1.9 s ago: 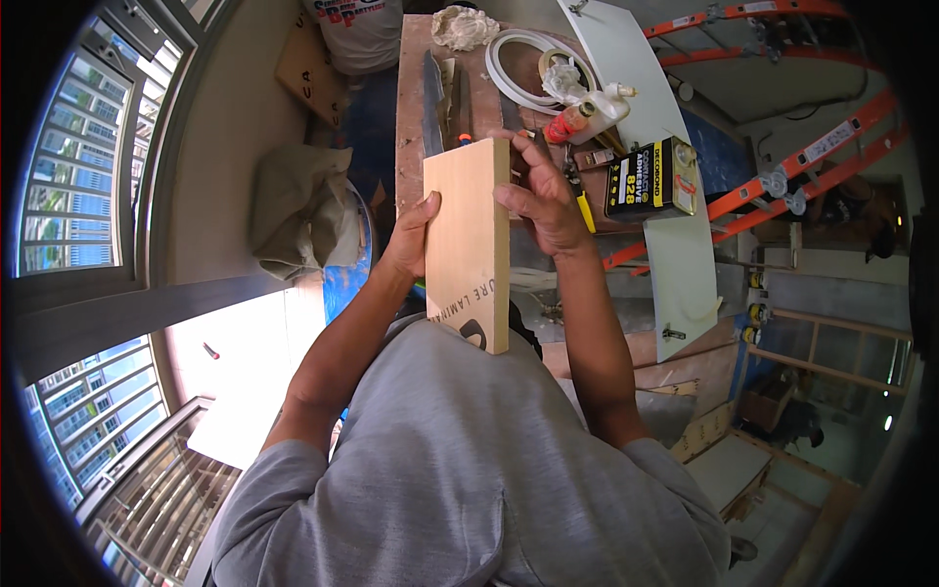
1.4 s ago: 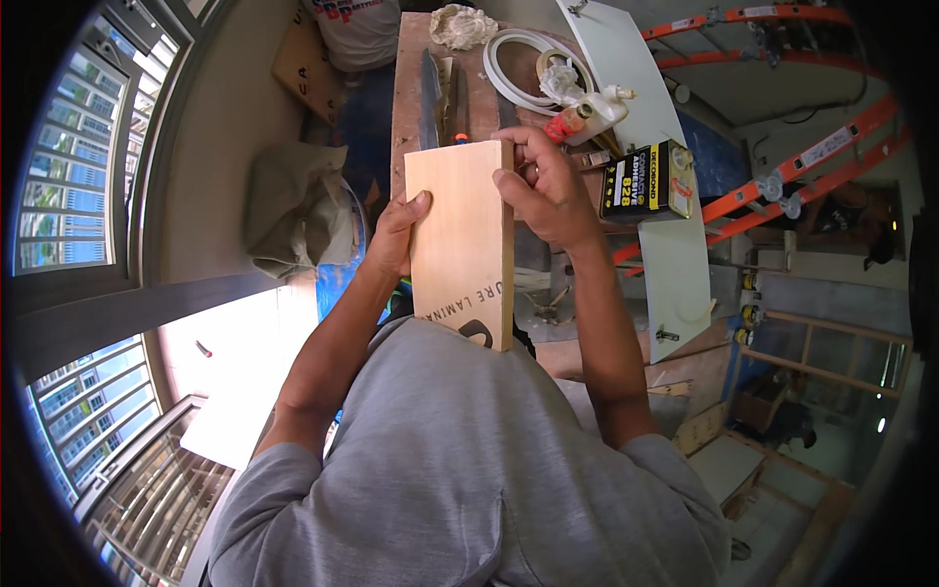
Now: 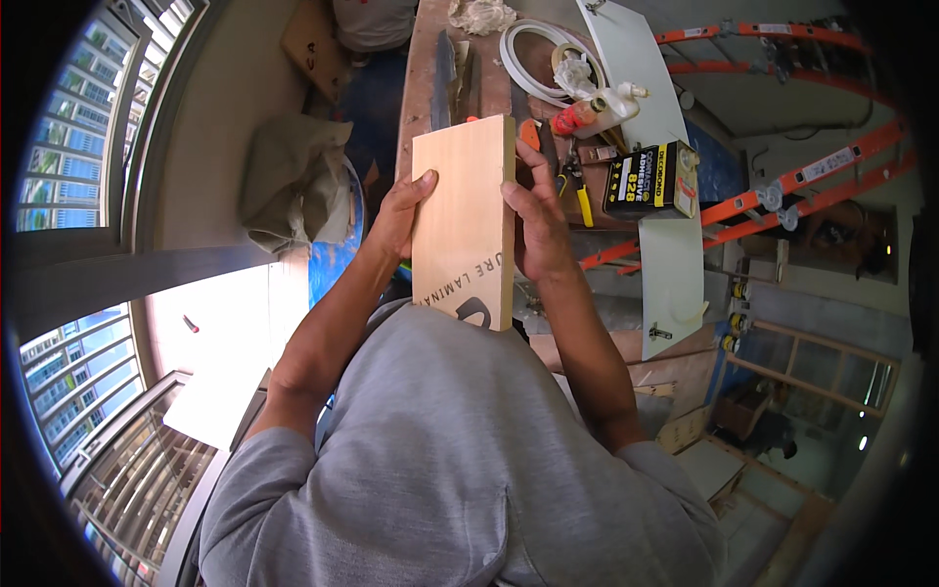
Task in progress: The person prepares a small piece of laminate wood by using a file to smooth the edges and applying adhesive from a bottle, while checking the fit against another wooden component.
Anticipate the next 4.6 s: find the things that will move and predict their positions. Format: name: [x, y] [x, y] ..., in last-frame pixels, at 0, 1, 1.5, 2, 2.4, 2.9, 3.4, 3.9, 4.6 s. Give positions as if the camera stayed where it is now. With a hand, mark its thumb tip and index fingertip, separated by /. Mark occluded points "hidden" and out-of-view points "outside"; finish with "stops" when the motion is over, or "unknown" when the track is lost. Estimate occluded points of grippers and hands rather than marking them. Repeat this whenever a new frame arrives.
small laminated plywood board: [462, 220] [480, 209] [511, 167] [534, 142] [550, 141] [573, 154] [561, 193] [540, 196] [546, 200]
left hand: [430, 172]/[455, 165] [470, 166]/[478, 160] [512, 237]/[531, 162] [522, 211]/[551, 152] [544, 183]/[564, 157] [549, 210]/[550, 185] [578, 173]/[559, 173] [561, 258]/[583, 218] [542, 292]/[575, 251]
right hand: [506, 188]/[504, 145] [532, 111]/[509, 116] [577, 123]/[547, 121] [602, 126]/[579, 116] [603, 132]/[586, 119] [661, 139]/[634, 122] [637, 123]/[611, 118] [612, 133]/[590, 135] [610, 132]/[594, 133]

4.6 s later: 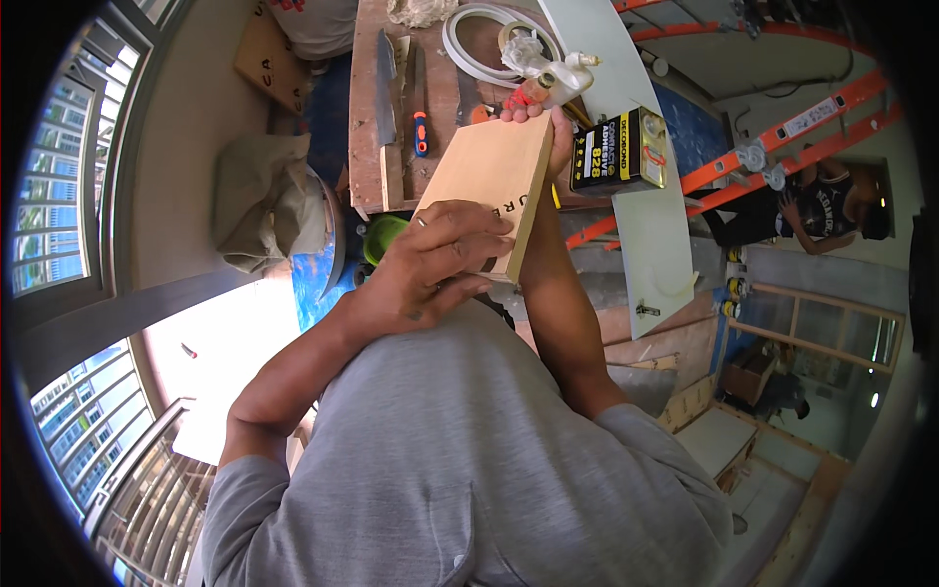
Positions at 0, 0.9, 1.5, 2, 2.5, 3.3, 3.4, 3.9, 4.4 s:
small laminated plywood board: [484, 191] [497, 186] [489, 192] [491, 227] [486, 268] [485, 272] [487, 272] [490, 278] [472, 205]
left hand: [482, 291]/[509, 245] [474, 304]/[482, 215] [473, 236]/[483, 171] [546, 188]/[564, 178] [521, 214]/[527, 213] [512, 225]/[516, 213] [511, 228]/[518, 218] [504, 281]/[526, 238] [404, 196]/[447, 166]
right hand: [556, 107]/[538, 111] [581, 100]/[555, 101] [557, 93]/[530, 102] [480, 99]/[464, 124] [504, 180]/[481, 202] [502, 199]/[477, 219] [498, 195]/[474, 215] [422, 155]/[407, 163] [481, 88]/[466, 107]

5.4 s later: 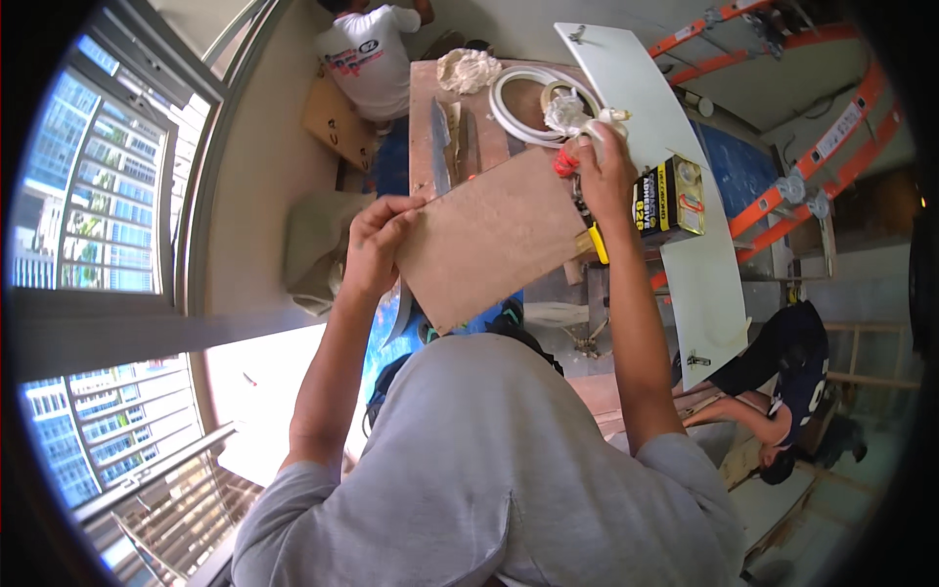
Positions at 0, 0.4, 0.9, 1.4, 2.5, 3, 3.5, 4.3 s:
small laminated plywood board: [491, 238] [491, 263] [528, 262] [529, 226] [516, 186] [510, 208] [507, 228] [510, 233]
wooden stick wrapped in dark sandpaper: [440, 158] [440, 158] [440, 158] [439, 172] [460, 189] [493, 199] [508, 207] [512, 204]
left hand: [411, 212]/[418, 206] [414, 220]/[417, 217] [512, 287]/[507, 238] [461, 226]/[422, 204] [461, 203]/[458, 191] [489, 214]/[487, 204] [508, 245]/[498, 229] [512, 245]/[500, 231]
right hand: [573, 143]/[584, 124] [545, 187]/[532, 174] [546, 225]/[553, 209] [546, 219]/[550, 200] [517, 224]/[517, 198] [513, 190]/[514, 173] [507, 162]/[497, 154] [509, 165]/[502, 157]

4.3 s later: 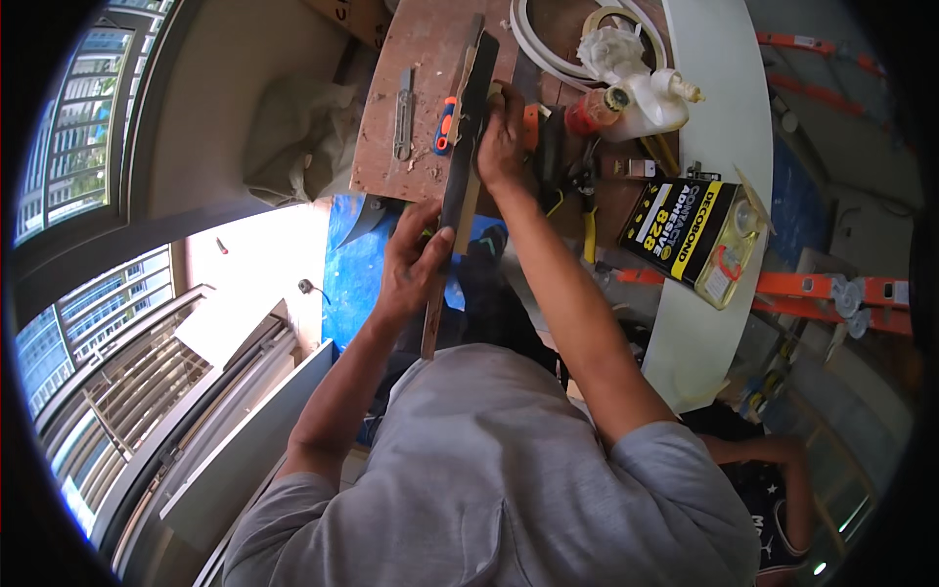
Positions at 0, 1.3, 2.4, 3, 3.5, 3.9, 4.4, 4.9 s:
small laminated plywood board: [472, 191] [457, 201] [453, 178] [449, 179] [449, 178] [455, 184] [456, 180] [478, 171]
wooden stick wrapped in dark sandpaper: [461, 169] [464, 145] [468, 119] [479, 84] [433, 163] [439, 171] [427, 212] [391, 67]
left hand: [452, 220]/[449, 192] [451, 181]/[451, 158] [446, 148]/[449, 132] [459, 106]/[460, 94] [425, 199]/[429, 182] [425, 217]/[427, 201] [410, 261]/[413, 236] [422, 101]/[410, 75]
right hand: [498, 100]/[497, 85] [490, 96]/[489, 86] [483, 99]/[492, 85] [480, 98]/[486, 88] [484, 92]/[486, 85] [491, 99]/[491, 89] [490, 97]/[496, 86] [507, 114]/[528, 83]

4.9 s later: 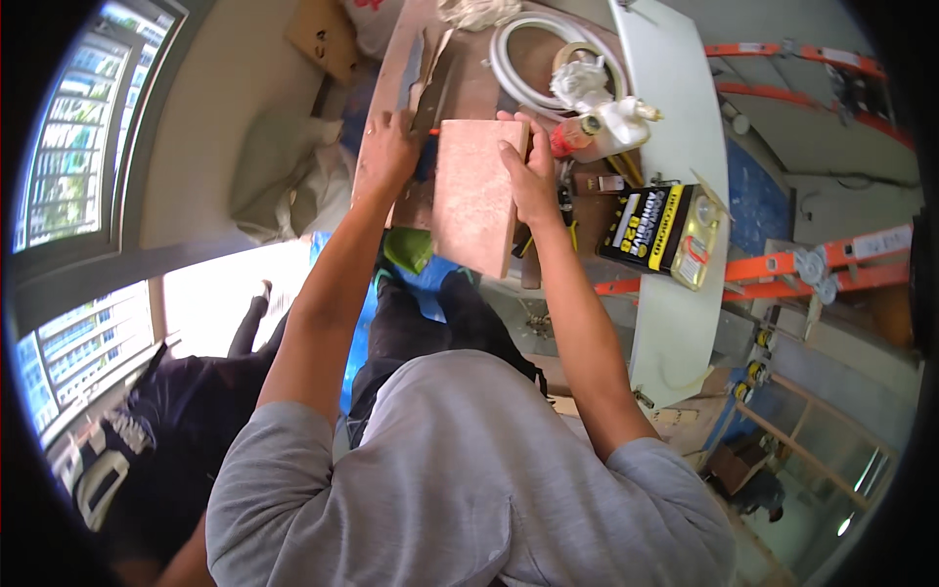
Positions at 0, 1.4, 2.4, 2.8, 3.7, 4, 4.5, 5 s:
small laminated plywood board: [477, 194] [424, 134] [399, 240] [385, 230] [401, 243] [400, 203] [394, 207] [385, 205]
wooden stick wrapped in dark sandpaper: [409, 100] [373, 115] stops
left hand: [416, 134]/[405, 110] [388, 108]/[399, 107] [367, 231]/[387, 186] [360, 226]/[377, 187] [369, 228]/[378, 196] [363, 170]/[382, 171] [376, 164]/[398, 171] [366, 166]/[390, 173]
right hand: [502, 143]/[516, 116] [358, 328]/[378, 252] [464, 169]/[500, 121] [471, 189]/[466, 166] [365, 106]/[373, 47] [498, 170]/[510, 141] [413, 266]/[444, 213] [400, 254]/[431, 206]

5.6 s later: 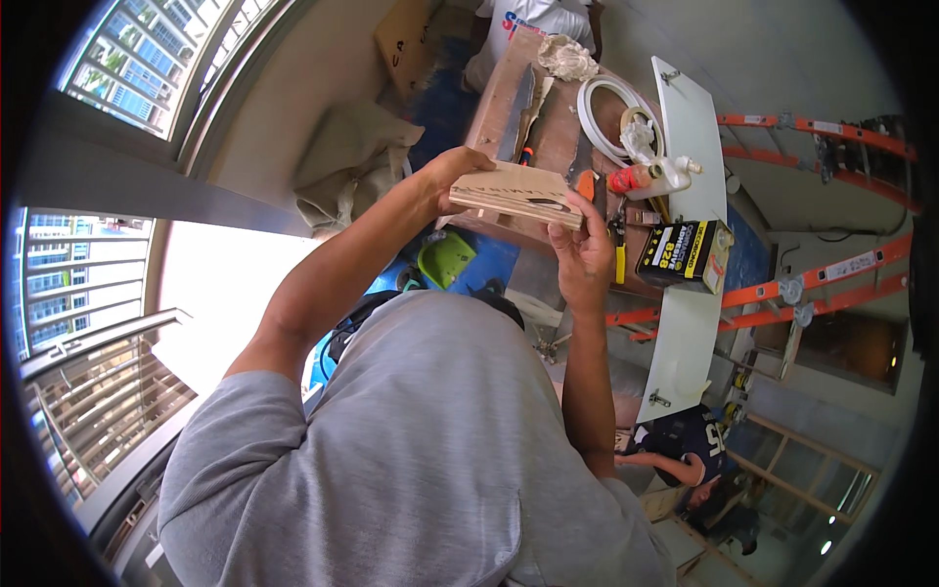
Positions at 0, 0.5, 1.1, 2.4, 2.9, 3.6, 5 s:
small laminated plywood board: [516, 195] [508, 215] [531, 239] [558, 224] [578, 219] [569, 215] [548, 190]
left hand: [492, 163]/[508, 174] [499, 168]/[512, 181] [498, 200]/[494, 200] [508, 181]/[511, 175] [508, 183]/[516, 169] [486, 168]/[503, 153] [547, 183]/[564, 182]
right hand: [550, 224]/[566, 194] [528, 252]/[549, 207] [544, 262]/[554, 241] [568, 257]/[573, 223] [568, 253]/[577, 228] [557, 252]/[562, 224] [549, 278]/[663, 183]

